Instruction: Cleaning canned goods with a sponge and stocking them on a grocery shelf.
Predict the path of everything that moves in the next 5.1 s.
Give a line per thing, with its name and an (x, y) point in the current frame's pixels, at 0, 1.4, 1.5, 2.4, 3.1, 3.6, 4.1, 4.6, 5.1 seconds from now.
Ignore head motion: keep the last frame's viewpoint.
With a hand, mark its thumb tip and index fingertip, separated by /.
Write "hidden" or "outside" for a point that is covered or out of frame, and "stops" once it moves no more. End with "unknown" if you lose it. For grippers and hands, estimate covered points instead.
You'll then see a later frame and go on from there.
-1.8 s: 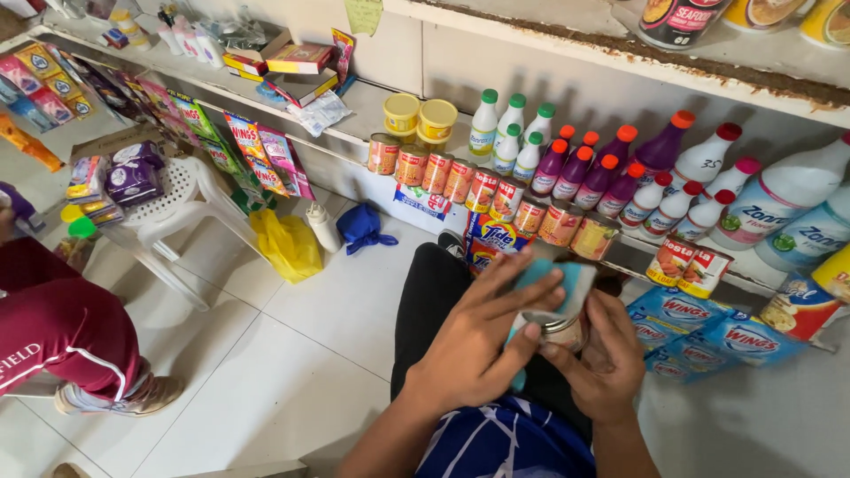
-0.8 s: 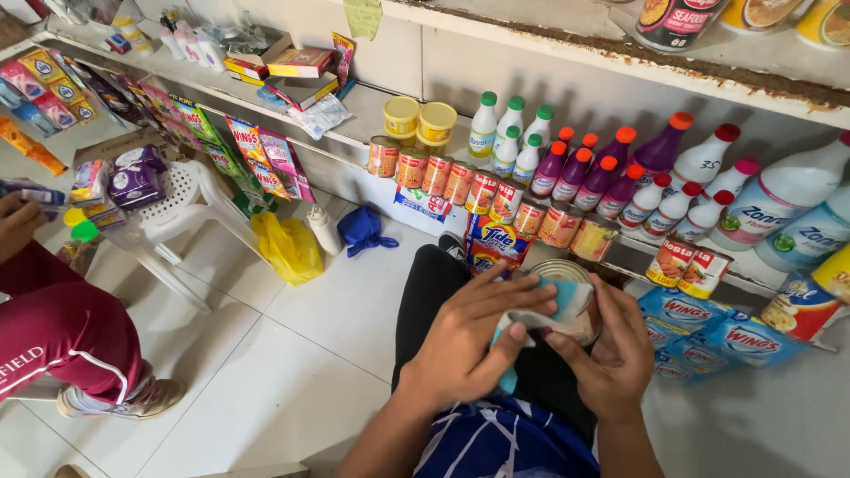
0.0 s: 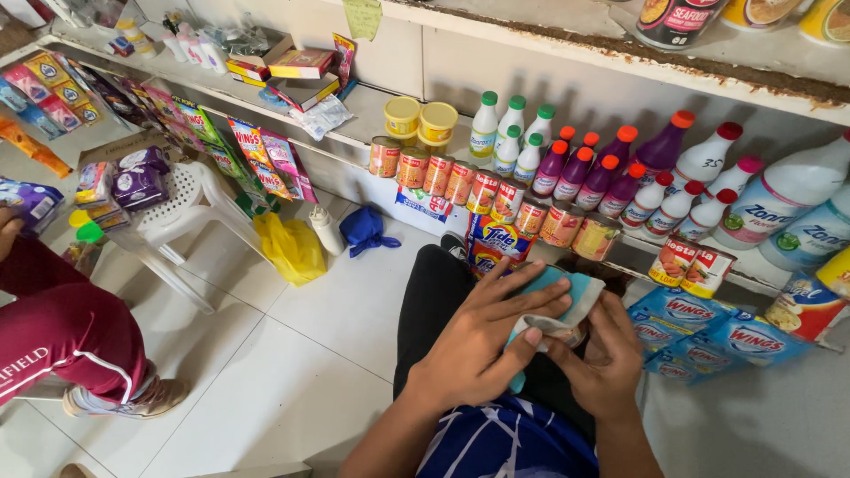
orange-labelled tin can: (567, 323) (561, 307) (561, 309) (561, 315) (559, 310) (560, 308) (560, 323) (562, 319) (557, 310)
blue and grey sponge cloth: (555, 300) (517, 306) (524, 298) (535, 298) (534, 306) (547, 315) (546, 295) (538, 301) (537, 310)
left hand: (537, 334)/(569, 301) (509, 314)/(534, 300) (514, 310)/(535, 291) (521, 321)/(544, 296) (515, 328)/(541, 314) (528, 345)/(557, 312) (532, 333)/(556, 293) (528, 328)/(549, 292) (520, 333)/(541, 306)
right hand: (546, 341)/(570, 295) (549, 339)/(584, 282) (547, 339)/(583, 282) (543, 343)/(579, 284) stops

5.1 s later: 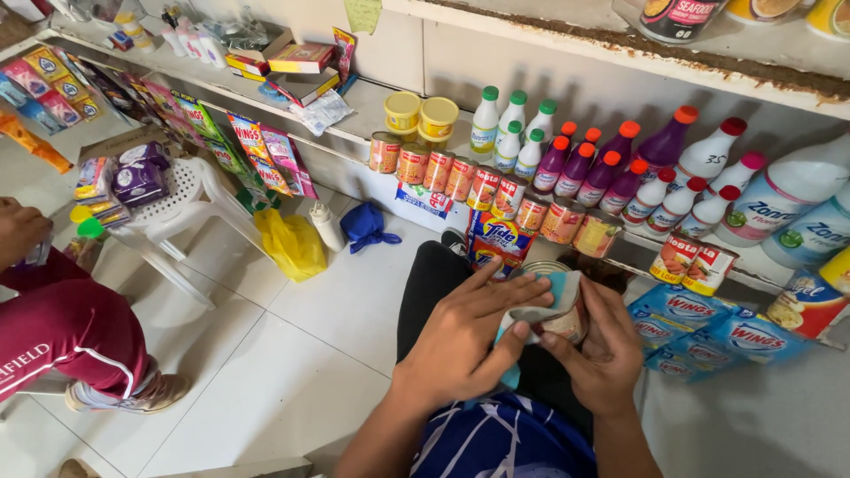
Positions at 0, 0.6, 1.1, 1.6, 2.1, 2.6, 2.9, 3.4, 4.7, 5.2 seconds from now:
orange-labelled tin can: (559, 305) (562, 301) (565, 296) (575, 302) (584, 296) (605, 301) (618, 322) (614, 303) (624, 299) (629, 294)
blue and grey sponge cloth: (541, 305) (546, 313) (547, 308) (539, 287) (550, 280) (546, 311) (552, 321) (550, 312) (546, 300) (555, 309)
left hand: (523, 329)/(544, 302) (527, 338)/(542, 314) (529, 329)/(551, 304) (525, 300)/(555, 263) (539, 309)/(557, 256) (543, 304)/(568, 266) (533, 284)/(565, 299) (530, 281)/(557, 299) (527, 286)/(550, 308) (542, 294)/(556, 328)
right hand: (544, 336)/(578, 280) (548, 337)/(583, 279) (552, 334)/(589, 276) (567, 334)/(603, 277) (558, 327)/(609, 272) (589, 336)/(649, 273) (582, 355)/(683, 314) (584, 330)/(675, 293) (593, 327)/(678, 285) (598, 320)/(684, 275)

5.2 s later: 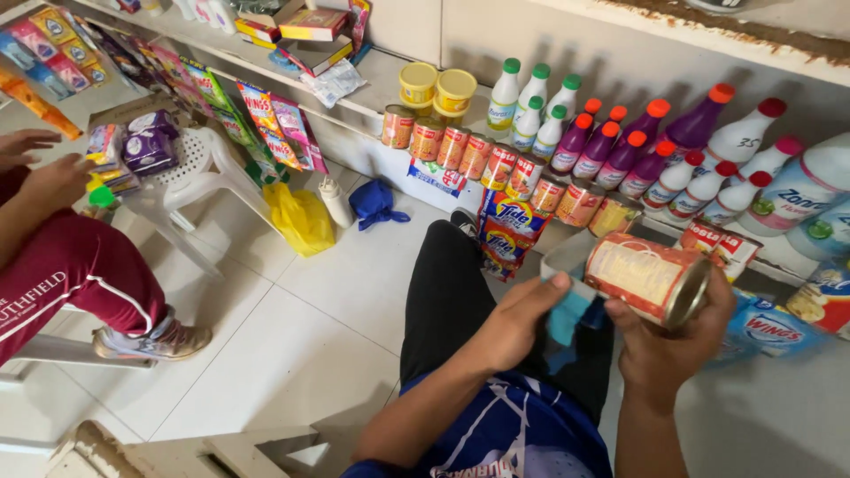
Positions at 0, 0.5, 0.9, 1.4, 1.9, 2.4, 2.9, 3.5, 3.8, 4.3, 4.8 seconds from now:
orange-labelled tin can: (645, 279) (661, 282) (651, 289) (628, 303) (618, 303) (632, 293) (635, 292) (637, 294) (645, 298) (617, 304) (631, 292)
blue and grey sponge cloth: (568, 292) (567, 297) (571, 302) (553, 294) (548, 289) (550, 284) (543, 290) (542, 290) (554, 309) (548, 296) (548, 303)
left hand: (556, 276)/(568, 311) (551, 287)/(567, 316) (559, 291)/(567, 333) (542, 280)/(549, 319) (536, 274)/(553, 303) (530, 278)/(554, 300) (520, 274)/(531, 311) (520, 269)/(536, 300) (554, 292)/(539, 336) (538, 273)/(552, 312) (534, 274)/(551, 313)
right hand: (612, 305)/(705, 262) (628, 311)/(722, 270) (618, 316)/(711, 276) (591, 338)/(685, 289) (575, 335)/(676, 287) (596, 326)/(682, 277) (604, 326)/(693, 280) (602, 326)/(692, 282) (609, 330)/(711, 293) (578, 338)/(665, 283) (597, 314)/(688, 274)

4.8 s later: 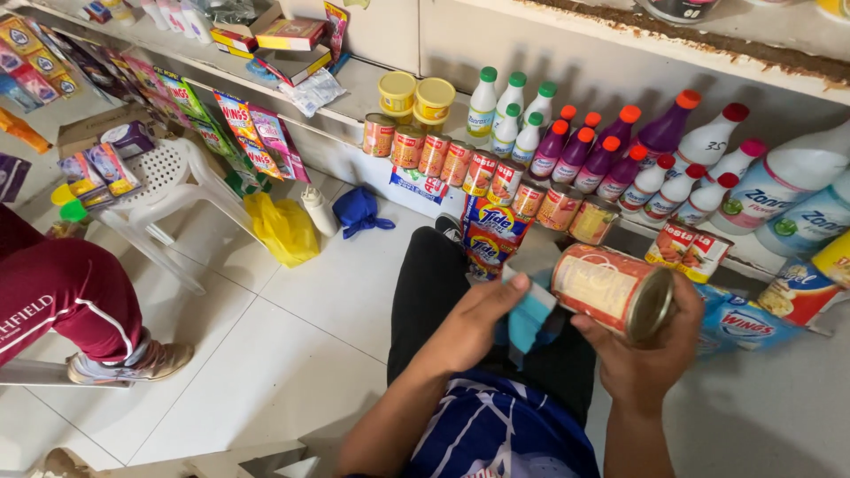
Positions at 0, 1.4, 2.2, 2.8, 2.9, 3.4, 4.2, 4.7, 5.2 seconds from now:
orange-labelled tin can: (612, 292) (605, 302) (597, 300) (597, 305) (597, 304) (601, 302) (589, 302) stops
left hand: (517, 278)/(535, 315) (533, 279)/(547, 318) (516, 270)/(544, 300) (524, 273)/(549, 291) (521, 270)/(546, 293) (514, 259)/(543, 279) (513, 259)/(534, 298) (511, 265)/(542, 294) (510, 265)/(535, 299)
right hand: (580, 315)/(666, 273) (570, 335)/(653, 280) (562, 331)/(643, 280) (562, 335)/(644, 280) (564, 335)/(646, 280) (569, 332)/(649, 279) (559, 332)/(634, 278) (564, 328)/(640, 277) (566, 325)/(643, 275)

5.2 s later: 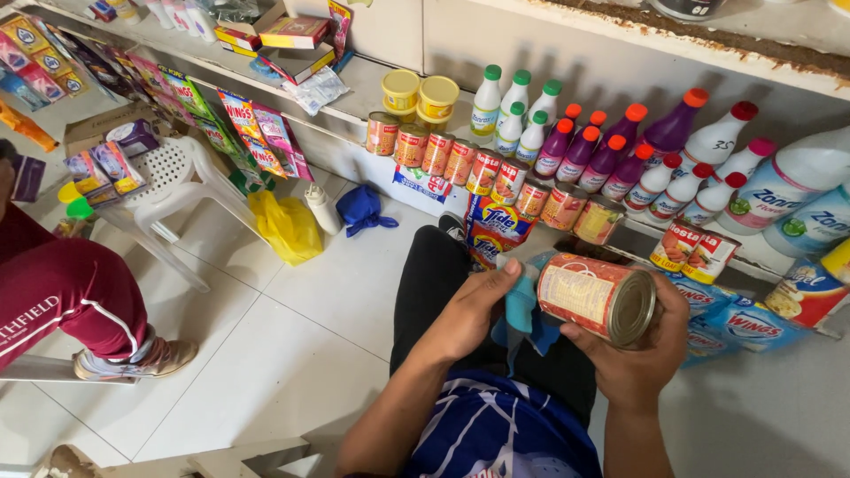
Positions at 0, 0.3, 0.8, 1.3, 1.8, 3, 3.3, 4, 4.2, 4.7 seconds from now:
orange-labelled tin can: (596, 297) (595, 297) (579, 304) (526, 293) (512, 288) (500, 280) (514, 293) (513, 291) (508, 291) (519, 299)
blue and grey sponge cloth: (523, 305) (524, 305) (534, 339) (514, 339) (503, 339) (494, 331) (504, 344) (502, 345) (499, 341) (533, 254)
left hand: (512, 263)/(536, 298) (513, 264)/(534, 299) (526, 265)/(563, 275) (489, 236)/(514, 265) (477, 231)/(498, 262) (463, 224)/(485, 255) (479, 235)/(500, 271) (478, 236)/(498, 269) (474, 234)/(496, 265) (489, 240)/(513, 268)
right hand: (567, 324)/(646, 274) (567, 325)/(644, 275) (552, 334)/(623, 280) (569, 296)/(571, 262) (550, 326)/(566, 322) (561, 335)/(571, 337) (573, 314)/(582, 317) (550, 324)/(589, 310) (562, 335)/(607, 344) (551, 315)/(581, 347)

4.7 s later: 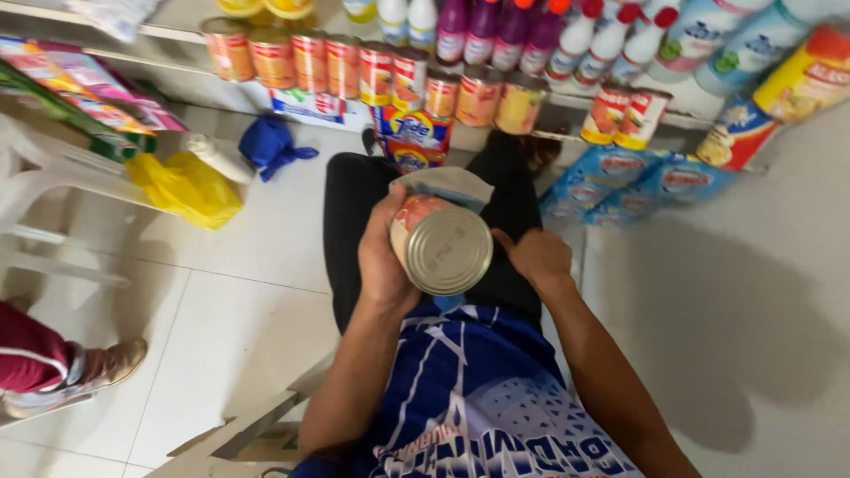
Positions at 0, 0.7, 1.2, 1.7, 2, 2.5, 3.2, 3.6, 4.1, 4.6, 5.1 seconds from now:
orange-labelled tin can: (441, 243) (424, 243) (427, 239) (489, 237) (504, 226) (508, 240) (502, 228) (495, 228) (494, 228) (500, 224) (502, 226)
blue and grey sponge cloth: (445, 186) (436, 188) (429, 186) (424, 197) (447, 202) (448, 216) (448, 216) (442, 203) (461, 228) stops
left hand: (390, 183)/(426, 209) (383, 174)/(419, 206) (366, 186)/(394, 209) (407, 223)/(430, 215) (430, 255)/(452, 225) (414, 257)/(436, 273) (445, 266)/(448, 182) (457, 256)/(461, 193) (484, 287)/(479, 230) (486, 284)/(474, 231) (488, 291)/(474, 240)
right hand: (495, 231)/(532, 253) (505, 232)/(522, 252) (450, 258)/(470, 207) (457, 285)/(492, 216) (482, 278)/(533, 198) (486, 290)/(538, 195) (481, 271)/(529, 188) (480, 268)/(518, 188) (476, 269)/(513, 188) (497, 266)/(517, 188) (500, 271)/(518, 190)

